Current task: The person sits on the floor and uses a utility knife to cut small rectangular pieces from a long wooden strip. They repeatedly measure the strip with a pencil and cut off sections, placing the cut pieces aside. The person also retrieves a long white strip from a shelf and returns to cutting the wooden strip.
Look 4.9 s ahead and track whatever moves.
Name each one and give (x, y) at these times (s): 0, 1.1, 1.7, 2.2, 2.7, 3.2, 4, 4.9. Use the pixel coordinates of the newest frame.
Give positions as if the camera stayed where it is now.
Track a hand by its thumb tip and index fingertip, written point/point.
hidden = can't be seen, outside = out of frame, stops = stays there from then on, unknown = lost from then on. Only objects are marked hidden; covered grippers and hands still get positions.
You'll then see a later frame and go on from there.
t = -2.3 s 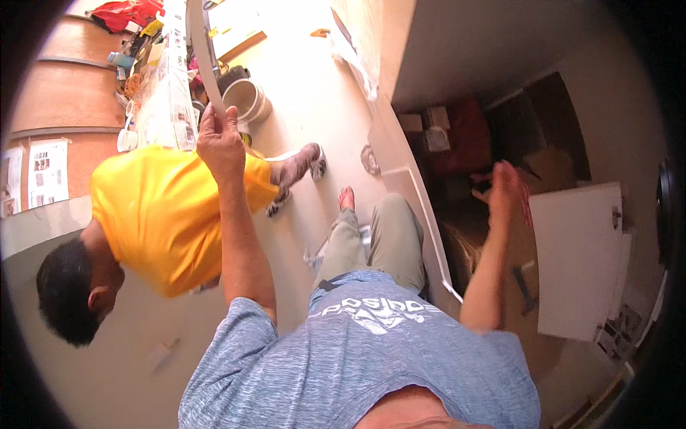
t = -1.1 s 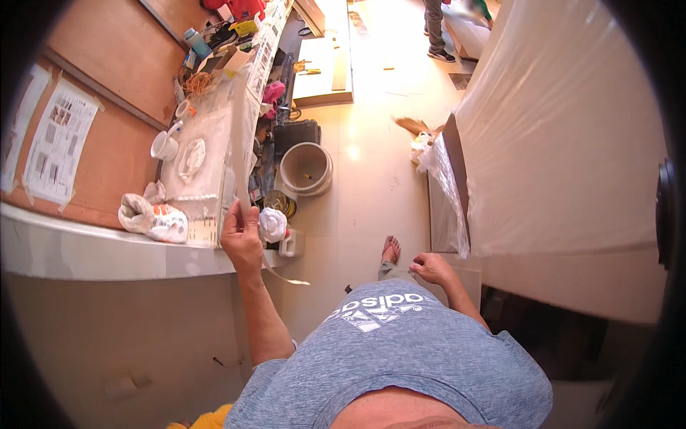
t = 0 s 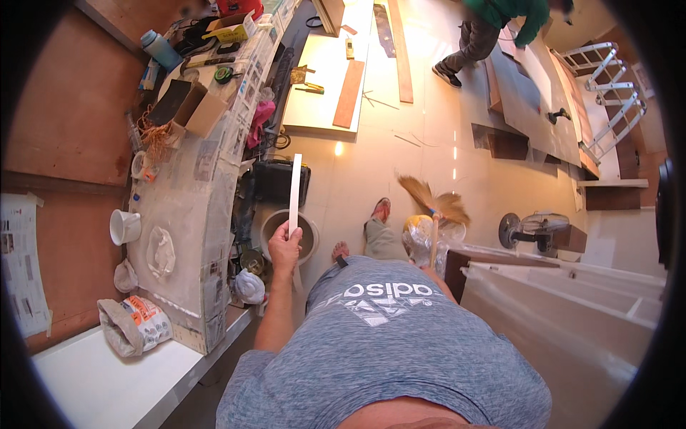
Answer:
long white edging strip: (294, 220) (336, 83) (342, 62) (345, 70) (350, 76) (344, 91) (344, 89) (343, 85)
left hand: (299, 229)/(294, 222) (334, 111)/(325, 110) (339, 82)/(332, 82) (339, 85)/(333, 83) (345, 92)/(341, 89) (347, 104)/(341, 99) (345, 87)/(334, 87) (360, 88)/(344, 86)
right hand: (417, 263)/(422, 266) (439, 104)/(441, 109) (418, 77)/(419, 80) (379, 76)/(379, 78) (367, 75)/(367, 71) (361, 79)/(360, 71) (382, 79)/(382, 77) (351, 36)/(356, 37)

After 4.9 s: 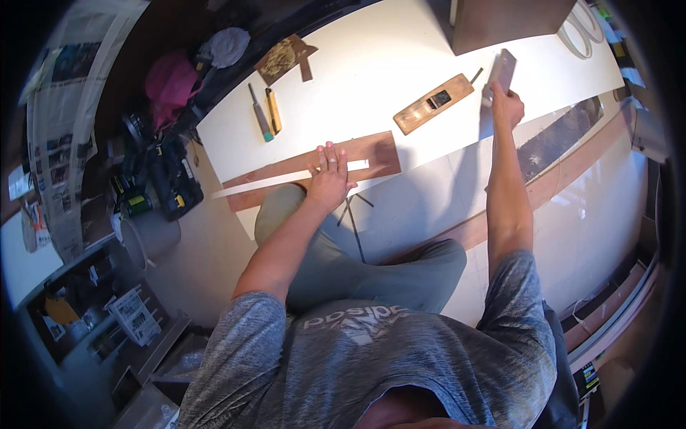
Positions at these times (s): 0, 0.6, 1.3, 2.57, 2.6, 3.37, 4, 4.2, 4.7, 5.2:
small dark brown rectangular block: (501, 75) (379, 167) (381, 165) (381, 165) (381, 165) (389, 160) (351, 169) (357, 170) (359, 171) hidden
yellow utility knife: (272, 110) (272, 110) (271, 103) (347, 262) (351, 262) (390, 253) (393, 221) stops
left hand: (355, 185)/(341, 151) (362, 182)/(347, 140) (293, 115)/(283, 117) (350, 227)/(362, 218) (353, 227)/(365, 220) (387, 183)/(381, 121) (353, 194)/(342, 133) (358, 195)/(351, 134) (360, 195)/(355, 136) unknown
right hand: (493, 82)/(503, 94) (377, 183)/(400, 173) (401, 210)/(426, 197) (359, 262)/(356, 230) (358, 264)/(356, 232) (392, 246)/(388, 247) (384, 224)/(386, 227) stops

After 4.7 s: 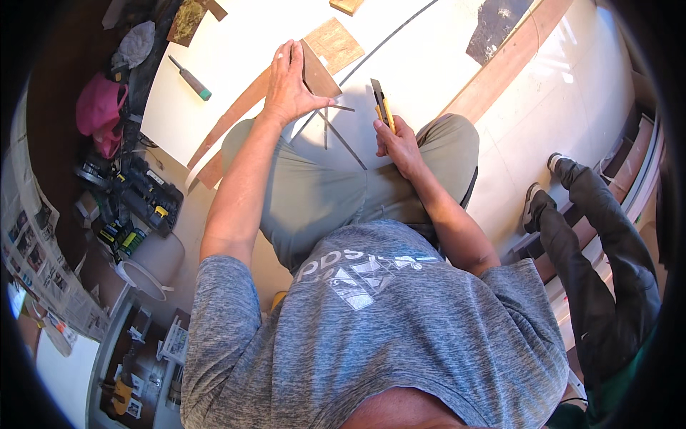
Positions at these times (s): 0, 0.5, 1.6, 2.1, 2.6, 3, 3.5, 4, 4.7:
yellow utility knife: (383, 108) (382, 109) (347, 81) (333, 69) (333, 72) (340, 81) (336, 69) (339, 78) (331, 70)
right hand: (376, 122)/(379, 130) (375, 121)/(378, 130) (353, 99)/(354, 76) (343, 91)/(339, 67) (346, 100)/(340, 71) (353, 109)/(347, 81) (348, 90)/(344, 66) (353, 108)/(346, 81) (345, 96)/(338, 69)

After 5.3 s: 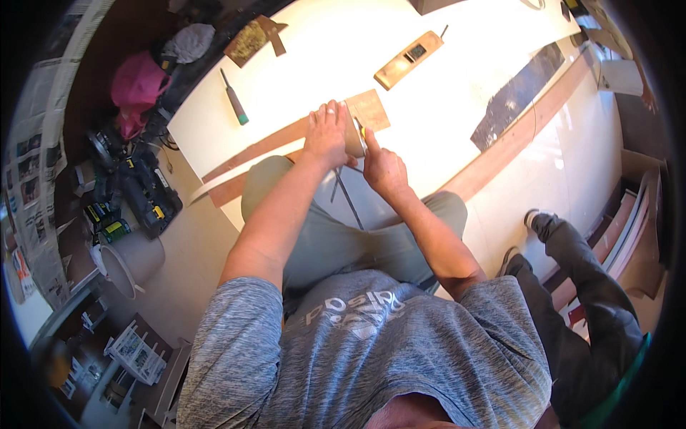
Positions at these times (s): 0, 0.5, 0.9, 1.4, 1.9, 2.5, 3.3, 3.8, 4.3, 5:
yellow utility knife: (363, 133) (365, 148) (363, 130) (364, 147) (406, 161) (393, 128) (373, 99) (361, 136) (359, 132) (362, 140)
right hand: (368, 156)/(369, 129) (371, 174)/(371, 146) (366, 154)/(369, 125) (371, 173)/(369, 145) (399, 176)/(414, 159) (383, 137)/(387, 136) (362, 110)/(364, 109) (365, 153)/(369, 130) (355, 158)/(366, 127) (367, 170)/(367, 139)

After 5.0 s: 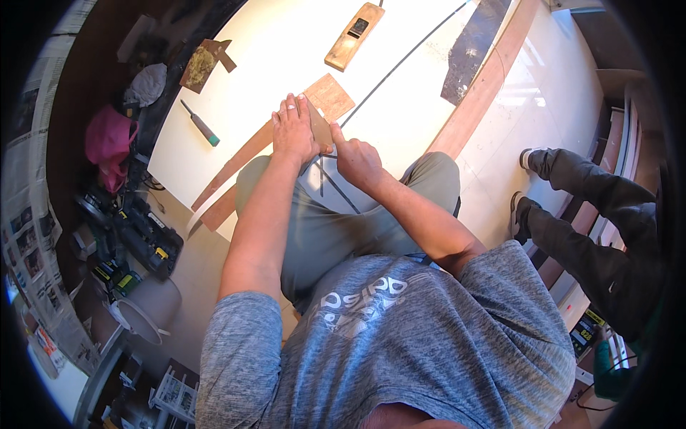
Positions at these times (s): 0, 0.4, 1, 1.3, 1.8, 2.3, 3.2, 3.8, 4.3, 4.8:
long white edging strip: (247, 166) (247, 166) (247, 166) (247, 166) (247, 166) (247, 166) (247, 166) (247, 166) (231, 185) (219, 195)
small dark brown rectangular block: (318, 124) (318, 122) (318, 124) (318, 125) (318, 124) (320, 124) (320, 124) (275, 109) (238, 117) (238, 117)
yellow utility knife: (331, 127) (338, 120) (325, 115) (325, 117) (330, 126) (336, 113) (333, 127) (382, 125) (358, 118) (334, 90)
left hand: (327, 151)/(300, 97) (327, 152)/(298, 95) (324, 150)/(299, 96) (326, 149)/(300, 96) (327, 150)/(299, 95) (329, 152)/(300, 95) (329, 150)/(300, 96) (295, 134)/(251, 86) (305, 131)/(295, 121) (293, 118)/(284, 115)
right hand: (345, 154)/(337, 124) (348, 146)/(343, 118) (327, 146)/(331, 112) (332, 145)/(330, 113) (342, 150)/(336, 122) (347, 134)/(344, 109) (346, 150)/(339, 123) (372, 140)/(377, 139) (350, 136)/(359, 135) (330, 108)/(339, 100)

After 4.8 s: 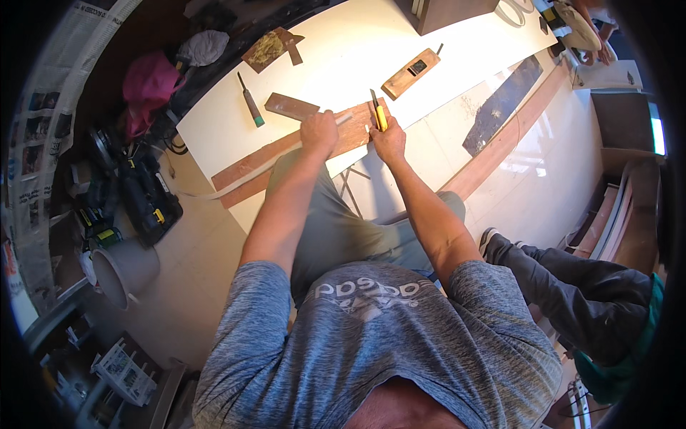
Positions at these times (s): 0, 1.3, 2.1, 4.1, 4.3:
long white edging strip: (268, 166) (232, 283) outside hidden hidden
yellow utility knife: (379, 114) (404, 138) (435, 159) (344, 170) (341, 198)
left hand: (338, 127)/(330, 122) (322, 199)/(315, 189) (236, 211)/(226, 183) unknown
right hand: (372, 128)/(380, 124) (390, 156)/(396, 152) (424, 160)/(425, 165) (332, 174)/(318, 163) (328, 201)/(319, 192)

